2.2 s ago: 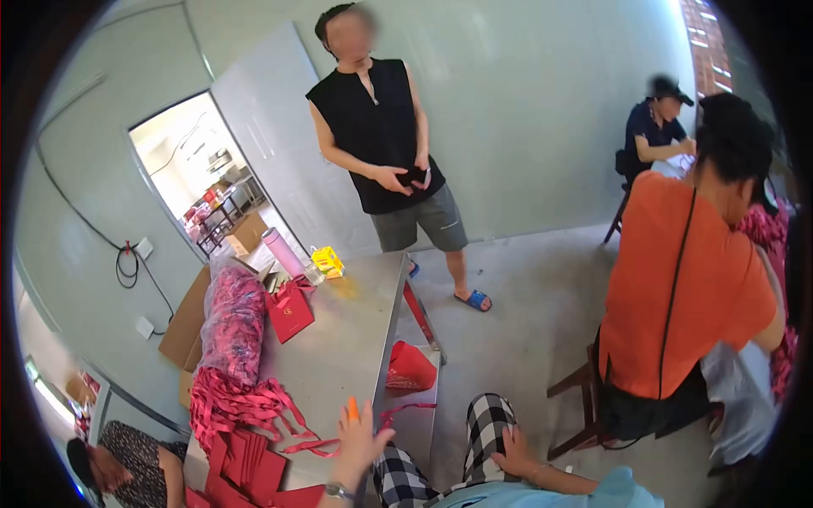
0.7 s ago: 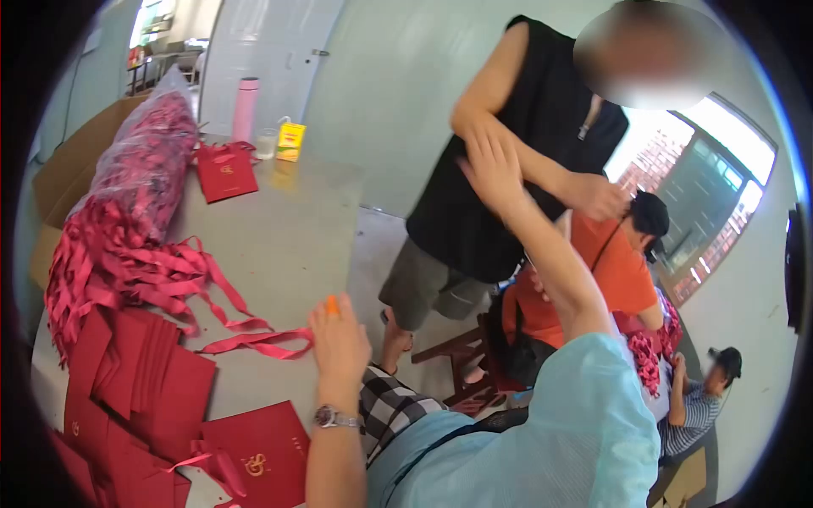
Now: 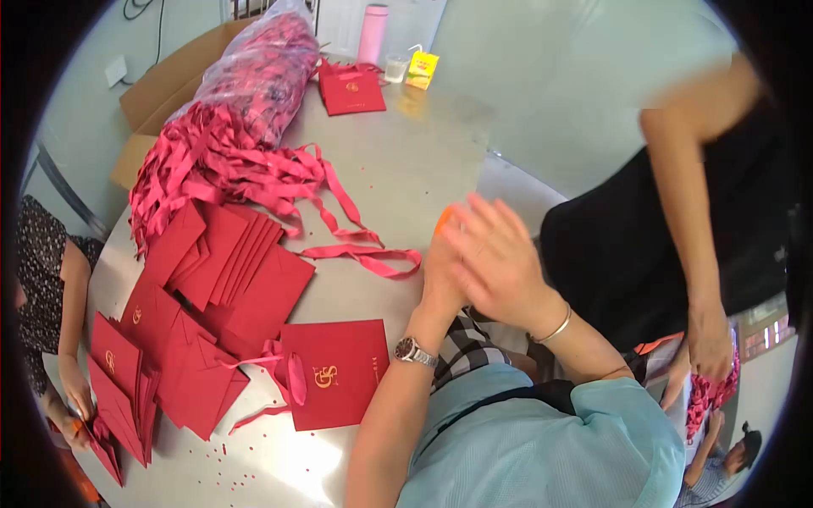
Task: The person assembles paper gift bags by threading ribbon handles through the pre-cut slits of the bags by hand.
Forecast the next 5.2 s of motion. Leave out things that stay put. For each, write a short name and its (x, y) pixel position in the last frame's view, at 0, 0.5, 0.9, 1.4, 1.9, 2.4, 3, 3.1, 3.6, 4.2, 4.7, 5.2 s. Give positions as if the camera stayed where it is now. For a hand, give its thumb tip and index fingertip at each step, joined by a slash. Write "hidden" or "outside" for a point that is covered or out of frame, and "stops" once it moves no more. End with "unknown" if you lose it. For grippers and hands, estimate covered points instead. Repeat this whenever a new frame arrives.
left hand: (483, 246)/(476, 223) (554, 244)/(549, 229) unknown
right hand: (461, 265)/(450, 229) (339, 345)/(333, 332) unknown

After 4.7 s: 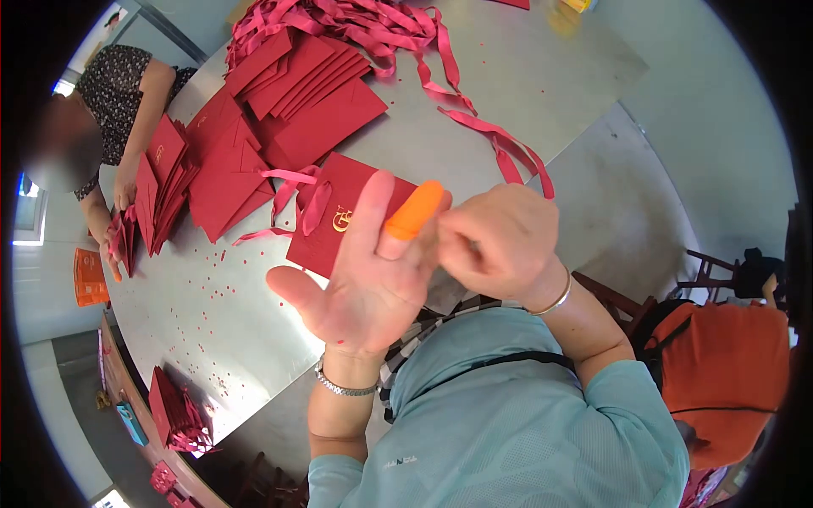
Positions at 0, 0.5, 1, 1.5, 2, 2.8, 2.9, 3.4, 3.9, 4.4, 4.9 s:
left hand: (255, 272)/(367, 166) (260, 323)/(418, 231) (305, 341)/(402, 213) (354, 336)/(440, 208) (531, 271)/(531, 225) (429, 284)/(436, 249) (412, 305)/(414, 261) (335, 385)/(320, 348) (310, 361)/(289, 329) (297, 303)/(291, 282) (260, 295)/(348, 196)
right hand: (457, 218)/(460, 218) (431, 281)/(422, 280) (446, 274)/(453, 278) (470, 304)/(479, 289) (532, 300)/(532, 297) (474, 320)/(486, 304) (478, 328)/(491, 314) (545, 345)/(558, 338) (550, 332)/(557, 322) (551, 282)/(555, 275) (431, 249)/(419, 189)

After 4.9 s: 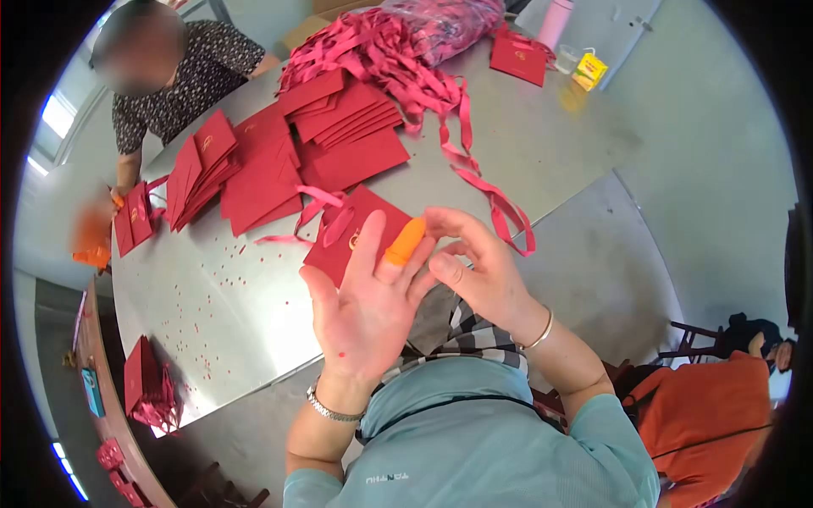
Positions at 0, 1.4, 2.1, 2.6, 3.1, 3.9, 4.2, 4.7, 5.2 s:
red gift bag with gold logo and ribbon handles: (357, 237) (357, 237) (357, 237) (377, 256) (351, 240) (359, 236) (385, 224) (542, 21) (508, 53)
pink ribbon strip: (502, 206) (502, 206) (503, 223) (458, 198) (407, 168) (406, 132) stops
left hand: (295, 268)/(378, 212) (282, 293)/(371, 239) (295, 287)/(297, 278) (342, 234)/(332, 216) (309, 251)/(293, 247) (305, 169)/(305, 193) (311, 163)/(311, 181) (307, 195)/(312, 191) (316, 207)/(318, 199)
right hand: (431, 261)/(428, 218) (407, 272)/(404, 272) (459, 173)/(461, 169) (453, 199)/(450, 190) (343, 92)/(340, 65) (412, 244)/(402, 217) (431, 234)/(420, 203) (557, 40)/(563, 36) (487, 111)/(481, 98)

